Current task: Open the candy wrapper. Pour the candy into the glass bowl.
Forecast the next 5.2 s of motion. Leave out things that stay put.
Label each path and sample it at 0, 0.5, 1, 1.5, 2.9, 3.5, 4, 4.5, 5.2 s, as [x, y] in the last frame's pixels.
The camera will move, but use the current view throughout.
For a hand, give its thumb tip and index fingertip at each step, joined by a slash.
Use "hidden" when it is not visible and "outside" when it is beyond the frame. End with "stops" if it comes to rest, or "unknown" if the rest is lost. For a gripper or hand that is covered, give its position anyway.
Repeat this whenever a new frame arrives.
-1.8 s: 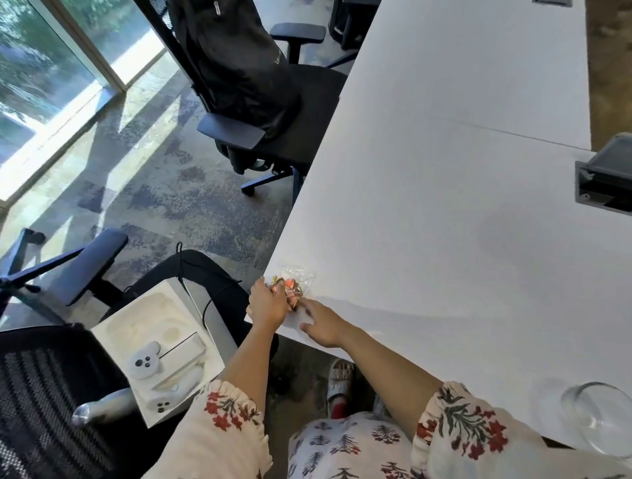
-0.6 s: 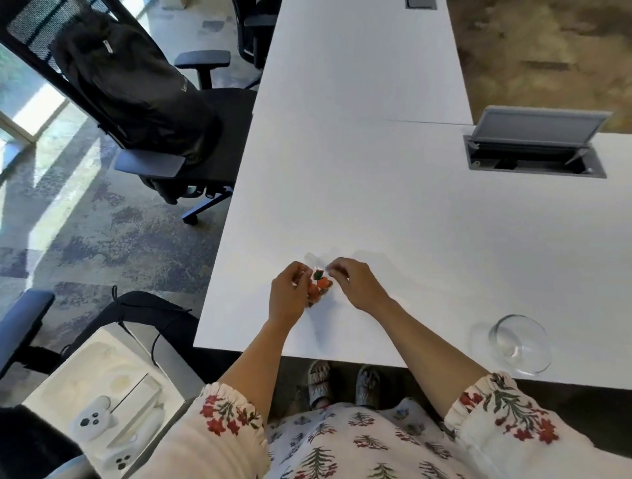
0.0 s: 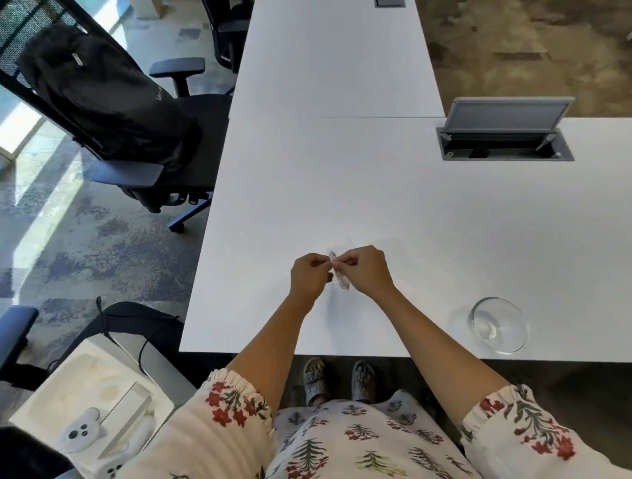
clear plastic wrapper bag: [339, 270] [343, 255] [348, 249] [354, 247] [363, 252] [391, 259] [429, 275] [496, 310] [512, 338]
bunch of orange and gold candies: [342, 279] [348, 271] hidden hidden [360, 253] [386, 262] [427, 279] [502, 324] [515, 341]
left hand: [329, 266]/[330, 266] [340, 257]/[344, 260] [348, 252]/[353, 254] [352, 252]/[357, 252] [348, 246]/[344, 254] [385, 248]/[375, 249] [424, 259]/[420, 268] [471, 295]/[469, 300] [471, 354]/[479, 324]
right hand: [335, 262]/[335, 265] [343, 258]/[346, 259] [357, 246]/[354, 250] [364, 245]/[358, 248] [386, 249]/[384, 246] [407, 245]/[381, 254] [435, 266]/[415, 273] [521, 305]/[505, 304] [538, 331]/[530, 339]

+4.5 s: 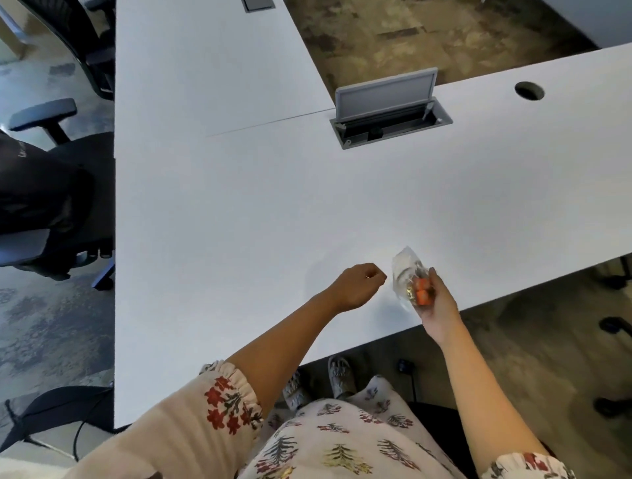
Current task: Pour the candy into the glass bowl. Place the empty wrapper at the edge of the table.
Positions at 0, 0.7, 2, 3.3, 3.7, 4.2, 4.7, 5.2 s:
clear plastic wrapper bag: [412, 279] [433, 299] [440, 269] [264, 275] [197, 326] [161, 360] [166, 358] [154, 361]
bunch of orange and gold candies: [420, 290] [437, 301] [414, 292] stops
left hand: [380, 276]/[383, 279] [399, 328]/[402, 296] [398, 310]/[396, 286] [235, 286]/[239, 282] [162, 339]/[170, 333] [122, 382]/[120, 375] [128, 359]/[123, 347] [219, 284]/[213, 268]
right hand: [429, 270]/[419, 271] [451, 287]/[449, 294] [465, 269]/[459, 264] [312, 285]/[314, 279] [290, 291]/[291, 286] [277, 304]/[276, 299] [280, 301]/[279, 297] [316, 277]/[315, 273]

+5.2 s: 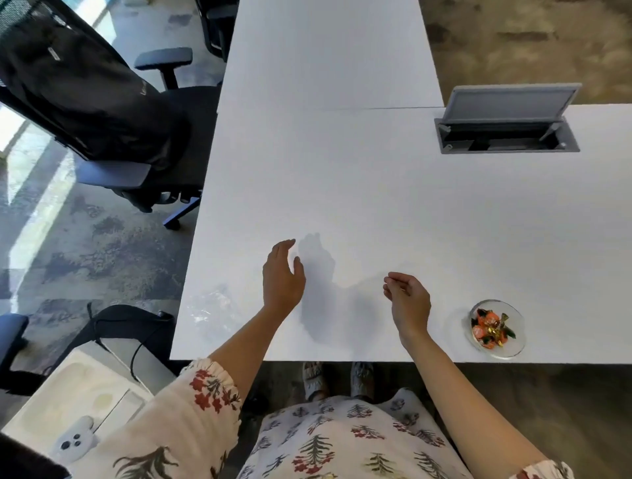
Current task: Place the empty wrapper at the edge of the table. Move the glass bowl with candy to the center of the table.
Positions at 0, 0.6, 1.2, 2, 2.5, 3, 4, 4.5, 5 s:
bunch of orange and gold candies: [491, 329] [491, 329] [491, 329] [493, 326] [453, 289] [376, 243] [326, 194] stops
small glass bowl: [496, 329] [496, 329] [496, 329] [498, 328] [456, 290] [378, 241] [327, 190] [324, 195] [327, 195]
left hand: [294, 259]/[292, 242] [412, 269]/[415, 253] [469, 292]/[474, 285] [472, 283]/[492, 302] [419, 253]/[445, 265] [341, 215]/[368, 221] [290, 169]/[314, 175] [290, 173]/[311, 179] [305, 174]/[309, 178]
right hand: [391, 282]/[390, 277] [509, 304]/[495, 297] [546, 341]/[523, 325] [526, 333]/[504, 319] [476, 287]/[459, 275] [400, 235]/[385, 226] [345, 179]/[329, 175] [340, 185]/[327, 181] [346, 182]/[338, 181]

